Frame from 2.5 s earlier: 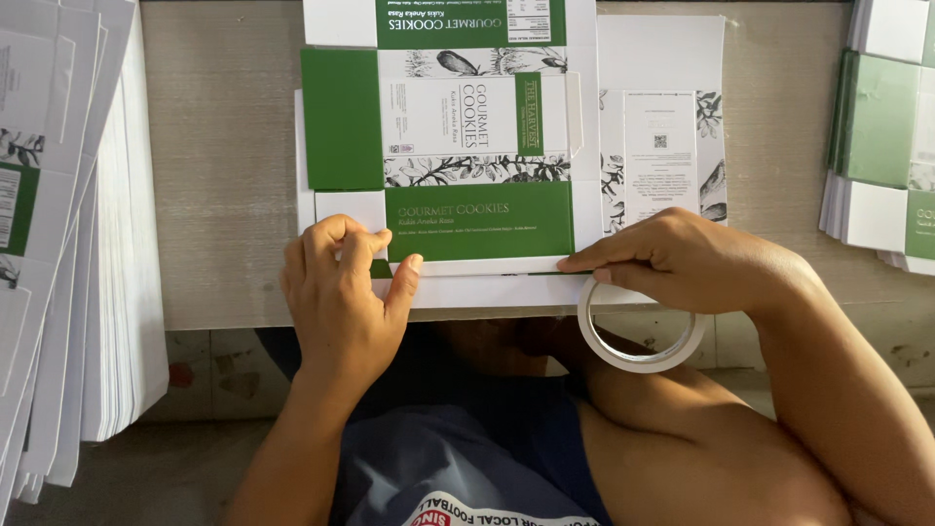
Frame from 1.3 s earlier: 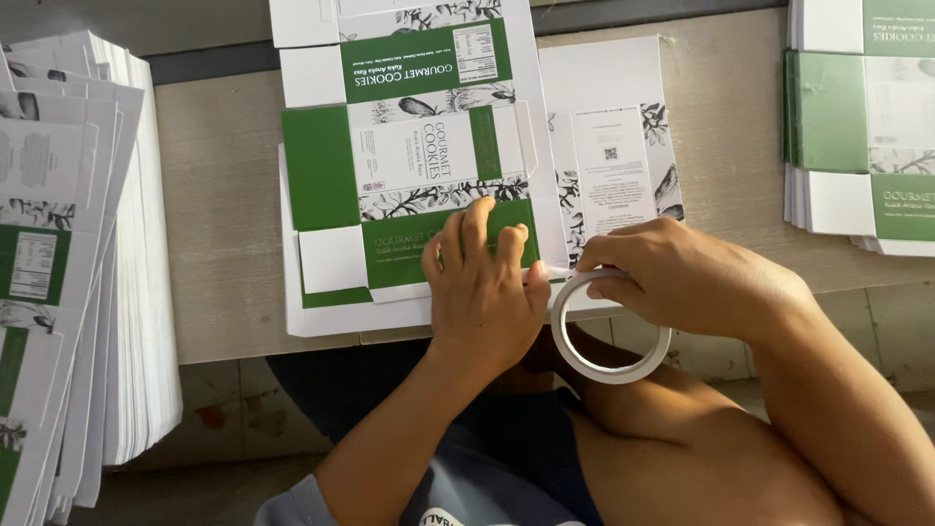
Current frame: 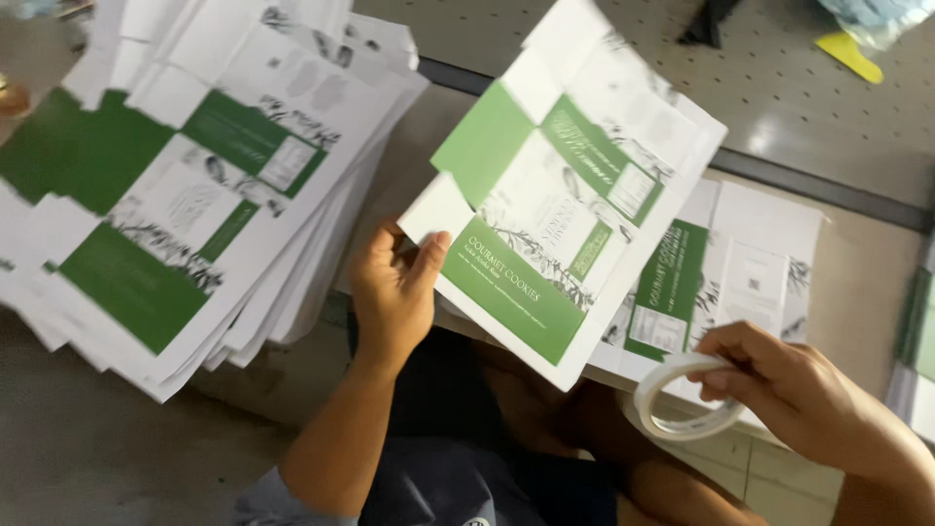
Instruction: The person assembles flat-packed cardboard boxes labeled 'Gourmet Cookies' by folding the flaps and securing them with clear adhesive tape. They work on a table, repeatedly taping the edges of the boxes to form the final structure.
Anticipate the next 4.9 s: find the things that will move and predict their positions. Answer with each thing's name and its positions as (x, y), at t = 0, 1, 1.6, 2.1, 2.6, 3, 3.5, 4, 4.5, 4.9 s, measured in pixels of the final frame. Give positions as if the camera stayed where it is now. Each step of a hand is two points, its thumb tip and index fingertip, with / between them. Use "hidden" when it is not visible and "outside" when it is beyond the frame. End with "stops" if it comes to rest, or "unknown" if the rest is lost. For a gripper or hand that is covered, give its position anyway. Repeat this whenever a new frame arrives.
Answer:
white tape roll: (690, 397) (650, 372) (587, 384) (585, 379) (590, 384) (658, 409) (664, 414) (664, 414) (682, 419) (790, 472)
flat green and white cookie box: (562, 190) (209, 179) (209, 179) (209, 179) (209, 179) (209, 179) (209, 179) (209, 179) (209, 179) hidden
right hand: (713, 380)/(702, 363) (672, 348)/(647, 337) (581, 328)/(568, 329) (578, 321)/(563, 328) (584, 327)/(568, 327) (638, 370)/(605, 349) (637, 366)/(601, 350) (635, 366)/(602, 350) (666, 384)/(656, 368) (769, 434)/(735, 414)

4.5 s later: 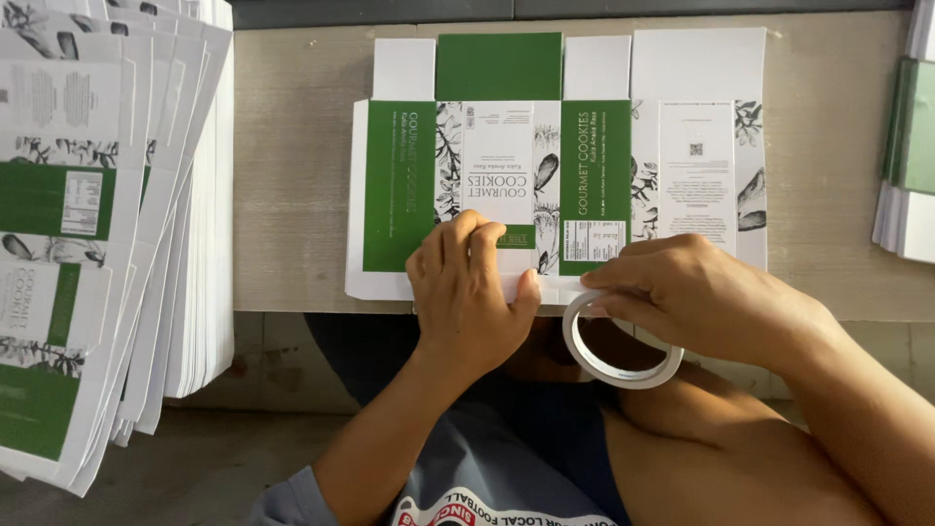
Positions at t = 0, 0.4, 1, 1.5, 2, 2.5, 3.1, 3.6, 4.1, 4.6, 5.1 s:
white tape roll: (622, 338) (748, 360) (758, 339) (761, 338) (760, 338) (805, 335) (812, 341) (812, 344) (822, 344) (830, 203) (761, 125)
left hand: (526, 277)/(498, 236) (538, 275)/(513, 231) (649, 265)/(663, 238) (647, 269)/(665, 237) (652, 270)/(663, 242) (666, 273)/(660, 243) (664, 274)/(662, 243) (701, 276)/(744, 228) (745, 281)/(748, 231) (674, 133)/(693, 117) (632, 67)/(642, 65)
right hand: (594, 307)/(587, 287) (718, 326)/(682, 311) (736, 283)/(702, 280) (730, 283)/(703, 288) (729, 283)/(702, 285) (768, 303)/(725, 289) (772, 295)/(727, 293) (772, 298)/(729, 290) (811, 303)/(798, 303) (859, 168)/(828, 148) (727, 65)/(717, 79)

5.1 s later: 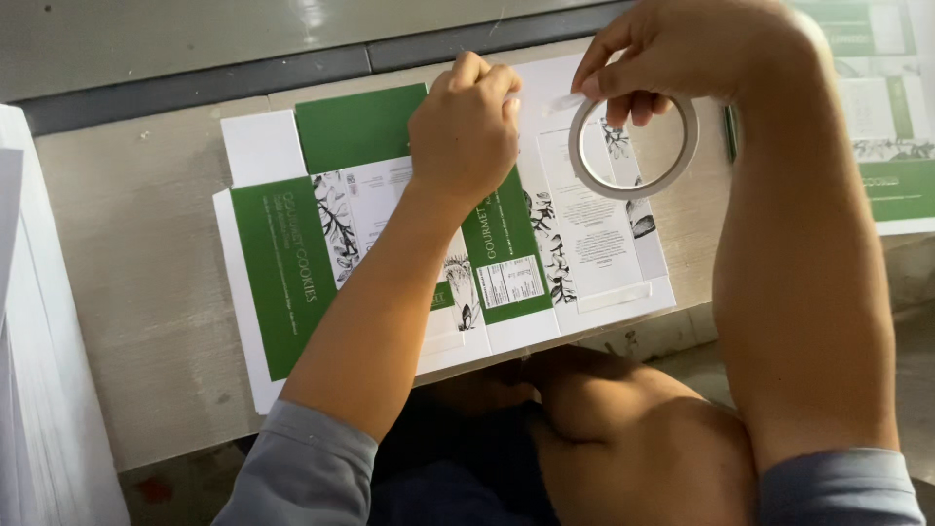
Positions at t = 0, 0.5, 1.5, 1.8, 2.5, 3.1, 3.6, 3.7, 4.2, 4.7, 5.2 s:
white tape roll: (633, 140) (621, 133) (621, 132) (622, 133) (618, 135) (652, 133) stops
left hand: (504, 101)/(513, 97) (512, 106)/(513, 92) (520, 108)/(512, 97) (514, 106)/(513, 95) (531, 115)/(513, 90) stops
right hand: (589, 91)/(584, 103) (570, 106)/(565, 113) (571, 103)/(568, 116) (569, 97)/(568, 109) (572, 102)/(573, 119) (588, 113)/(626, 109) (589, 114)/(628, 111) (590, 114)/(628, 111) (588, 115)/(630, 109) (588, 118)/(634, 115) (586, 118)/(634, 116)

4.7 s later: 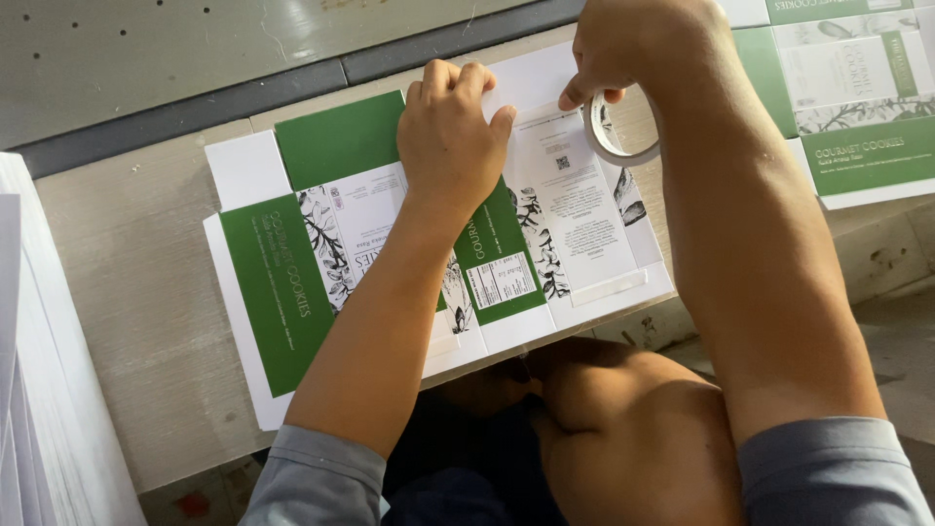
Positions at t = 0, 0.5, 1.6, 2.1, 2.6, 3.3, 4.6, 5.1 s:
white tape roll: (631, 118) (629, 116) (653, 101) (692, 238) (616, 263) (599, 266) (383, 428) (352, 430)
left hand: (502, 113)/(486, 91) (502, 112)/(487, 90) (576, 92)/(531, 61) (570, 96)/(526, 69) (533, 95)/(532, 60) (477, 105)/(505, 71) (274, 416)/(242, 376) (297, 421)/(248, 385)
right hand: (566, 110)/(612, 103) (563, 110)/(611, 104) (646, 62)/(617, 57) (654, 188)/(639, 209) (582, 242)/(559, 241) (567, 240)/(548, 240) (349, 386)/(320, 405) (300, 427)/(288, 407)

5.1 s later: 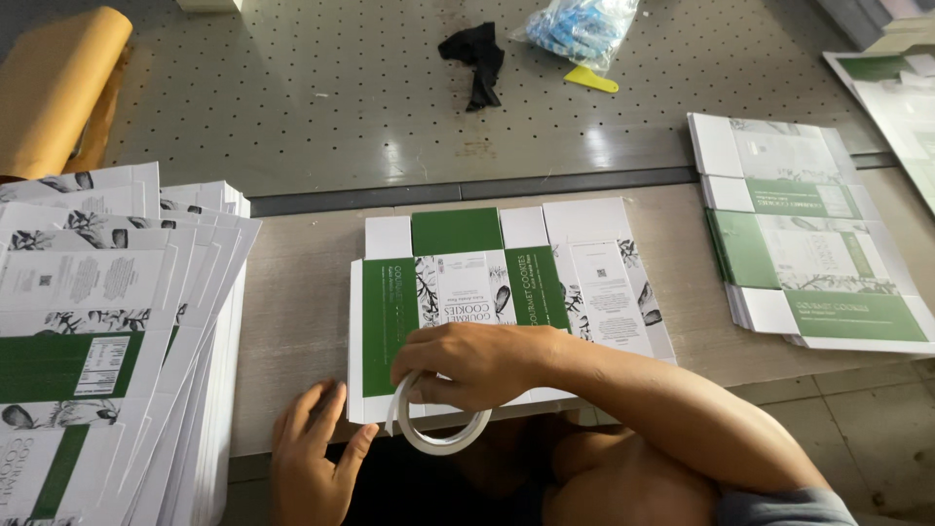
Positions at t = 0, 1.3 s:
white tape roll: (441, 411) (423, 324)
left hand: (370, 428)/(343, 389) (351, 418)/(328, 385)
right hand: (412, 394)/(399, 386) (380, 329)/(377, 338)

